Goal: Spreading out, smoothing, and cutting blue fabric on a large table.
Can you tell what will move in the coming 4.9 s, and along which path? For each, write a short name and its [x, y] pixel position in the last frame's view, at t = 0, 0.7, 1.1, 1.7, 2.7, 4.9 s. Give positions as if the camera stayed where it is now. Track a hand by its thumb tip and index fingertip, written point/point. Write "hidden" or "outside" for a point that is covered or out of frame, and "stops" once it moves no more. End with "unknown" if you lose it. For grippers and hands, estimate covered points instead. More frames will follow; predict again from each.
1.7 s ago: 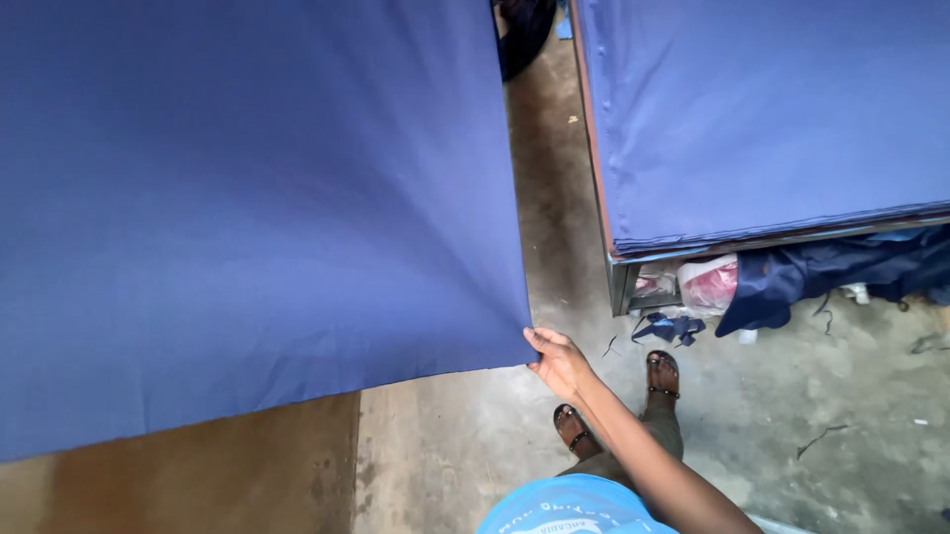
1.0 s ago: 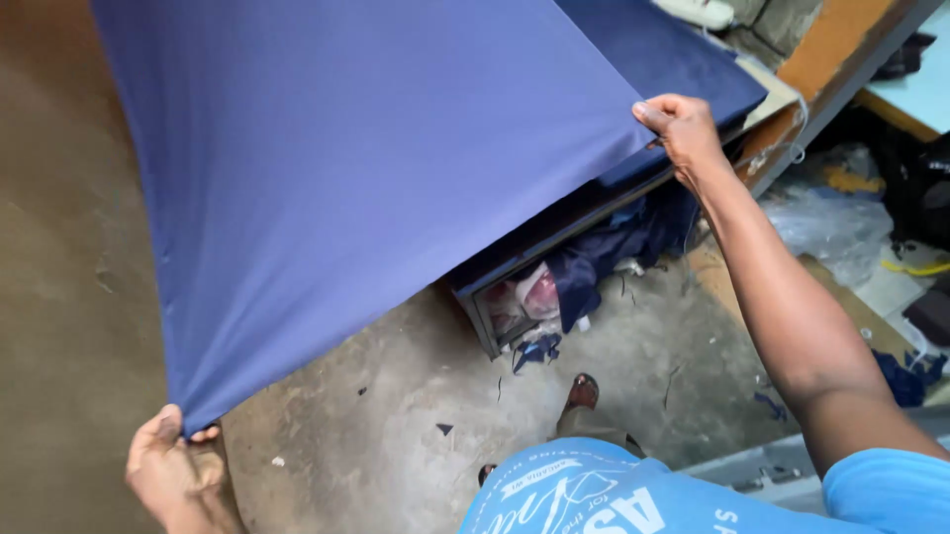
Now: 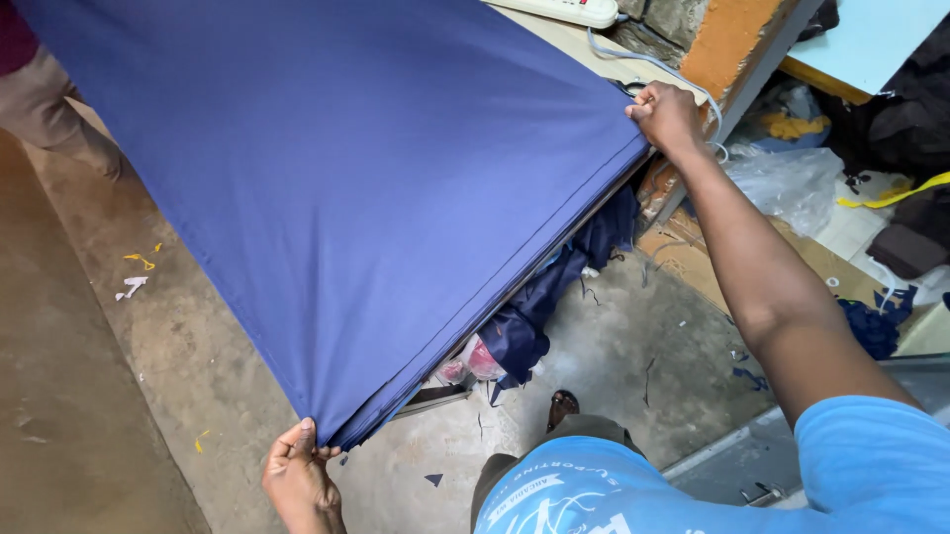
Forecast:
blue fabric sheet: [319, 111] [332, 143] [334, 143] [336, 135] [323, 172] [323, 172]
left hand: [306, 421]/[308, 428] [314, 430]/[311, 437] [317, 432]/[312, 440] [313, 409]/[276, 410] [388, 232]/[365, 214] [661, 152]/[647, 96]
right hand: [626, 110]/[638, 106] [643, 113]/[640, 116] [644, 115]/[643, 119] [642, 118]/[645, 118] [653, 429]/[645, 432] [761, 300]/[762, 303]

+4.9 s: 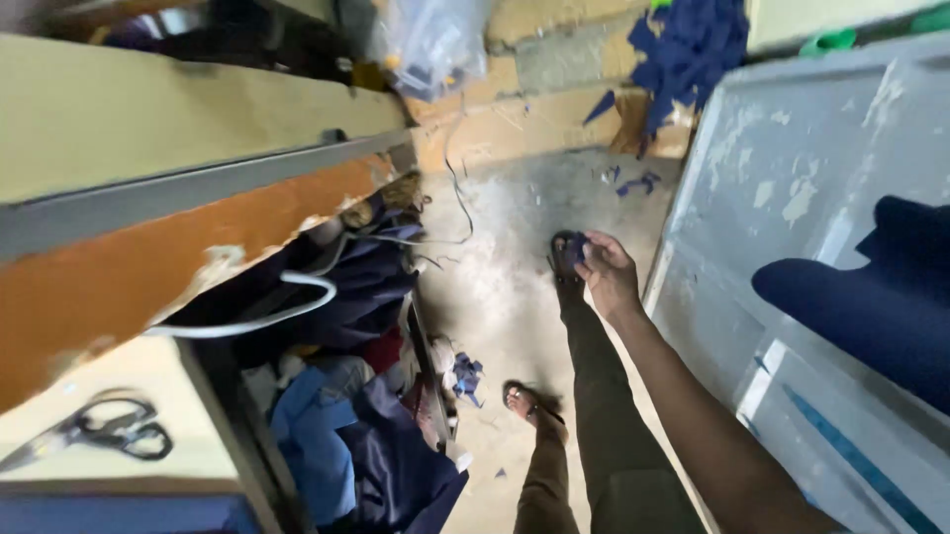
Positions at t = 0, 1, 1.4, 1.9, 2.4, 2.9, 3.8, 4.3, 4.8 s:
small navy fabric strip: [574, 249] outside [87, 474] [72, 470] [102, 466] stops
left hand: [262, 495]/[128, 477] outside outside outside outside outside outside outside outside
right hand: [585, 252]/[589, 236] outside outside/[73, 512] [89, 518]/[65, 504] outside outside outside outside outside

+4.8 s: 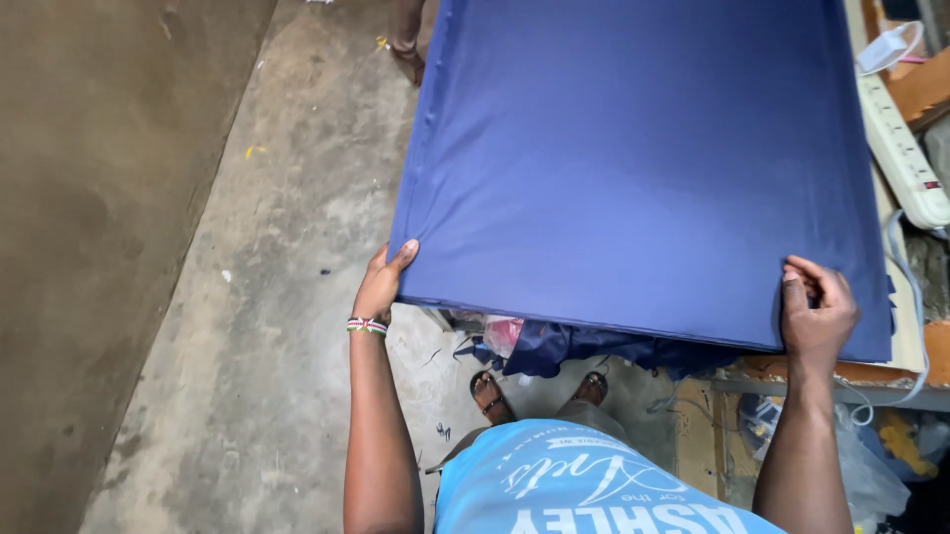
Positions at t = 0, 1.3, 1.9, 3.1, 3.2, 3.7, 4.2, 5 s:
left hand: [414, 243]/[420, 238] [412, 242]/[412, 246] [406, 244]/[409, 241] [415, 238]/[400, 230] [415, 238]/[400, 229] [412, 236]/[396, 227] [272, 204]/[287, 210] [175, 199]/[165, 168]
right hand: [794, 273]/[793, 260] [794, 274]/[792, 257] [789, 269]/[788, 254] [441, 235]/[432, 215] [441, 235]/[431, 216] [438, 235]/[428, 216] [445, 231]/[440, 207] [167, 140]/[178, 135]

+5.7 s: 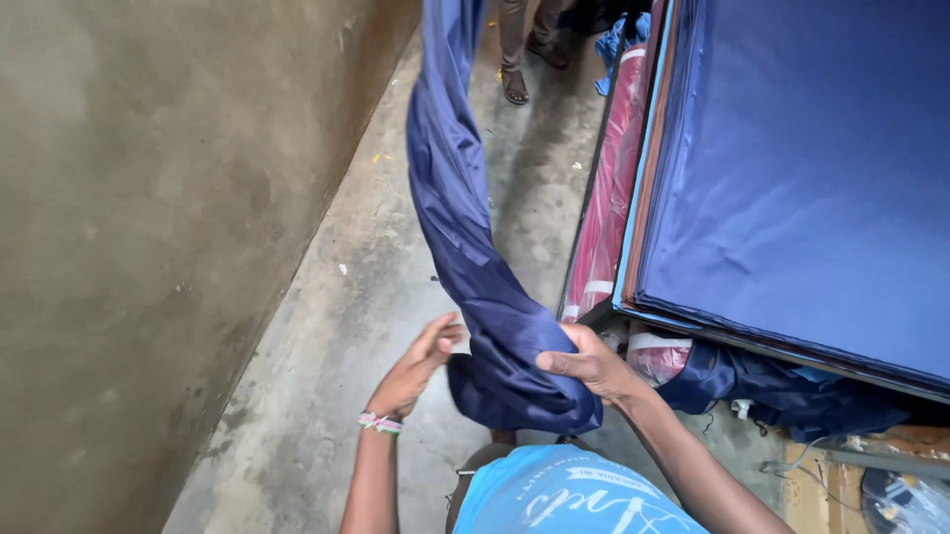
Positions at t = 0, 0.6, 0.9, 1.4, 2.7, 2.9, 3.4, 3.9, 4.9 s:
blue fabric sheet with pale marks: [453, 193] [744, 236] [656, 280] [412, 242] [480, 211] [471, 197] [467, 190] [492, 214] [535, 202]
left hand: [466, 342]/[459, 314] [510, 323]/[518, 341] [365, 310]/[365, 317] [88, 234]/[74, 238] [457, 323]/[460, 320] [243, 300]/[245, 300] [373, 315]/[355, 336] [484, 392]/[489, 380] [463, 375]/[464, 387]
right hand: [530, 358]/[532, 349] [625, 313]/[628, 298] [568, 385]/[560, 367] [605, 425]/[585, 407] [516, 360]/[530, 369] [719, 398]/[734, 377] [557, 397]/[577, 413] [501, 426]/[513, 441] [467, 411]/[476, 412]

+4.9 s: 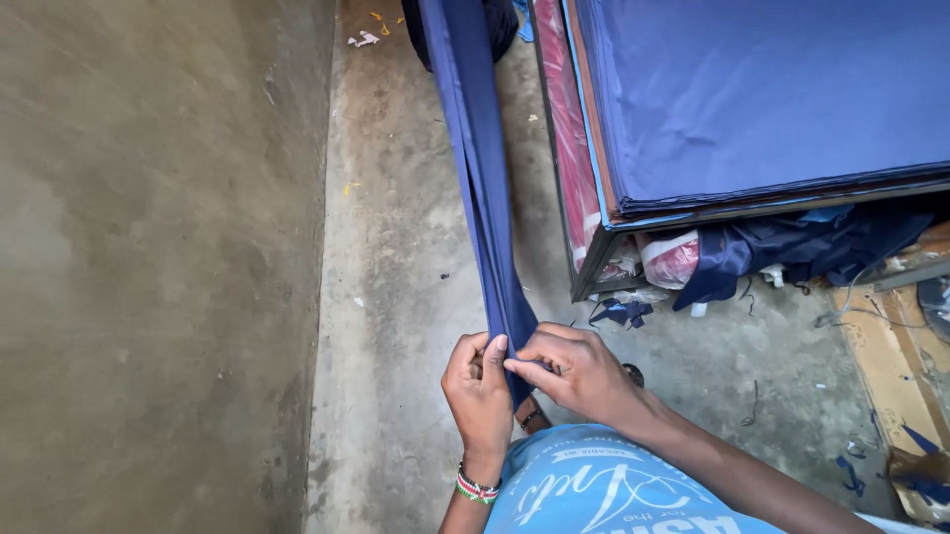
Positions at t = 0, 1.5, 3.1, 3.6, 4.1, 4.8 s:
blue fabric sheet with pale marks: [478, 148] [480, 149] [277, 249] [279, 188] [403, 58] outside
left hand: [497, 338]/[503, 349] [505, 281]/[510, 278] unknown
right hand: [512, 366]/[521, 364] [524, 299]/[518, 297] [489, 306]/[471, 319] [525, 314]/[523, 315] [749, 171]/[752, 185] outside

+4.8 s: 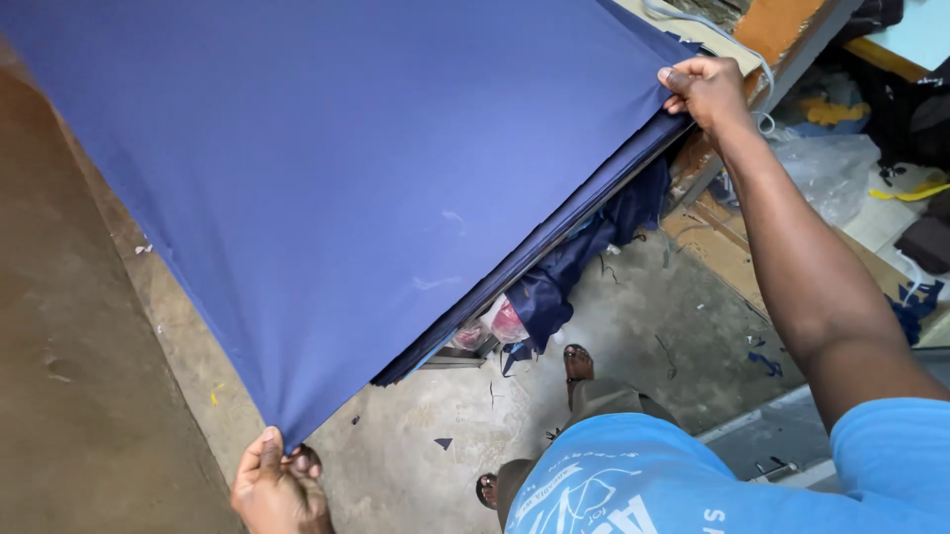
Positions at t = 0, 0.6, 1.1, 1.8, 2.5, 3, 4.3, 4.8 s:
blue fabric sheet with pale marks: [319, 111] [394, 85] [403, 99] [415, 113] [422, 85] [394, 56] stops
left hand: [271, 436]/[278, 435] [347, 367]/[347, 374] [353, 373]/[352, 382] [354, 352]/[336, 346] [386, 310]/[358, 288] [388, 311]/[359, 290] [361, 320]/[355, 300] [426, 239]/[413, 222]
right hand: [658, 72]/[663, 80] [682, 77]/[695, 75] [690, 86]/[704, 86] [693, 87]/[708, 90] [694, 63]/[704, 41] [558, 17]/outside [607, 70]/[609, 50] [606, 84]/[598, 57]

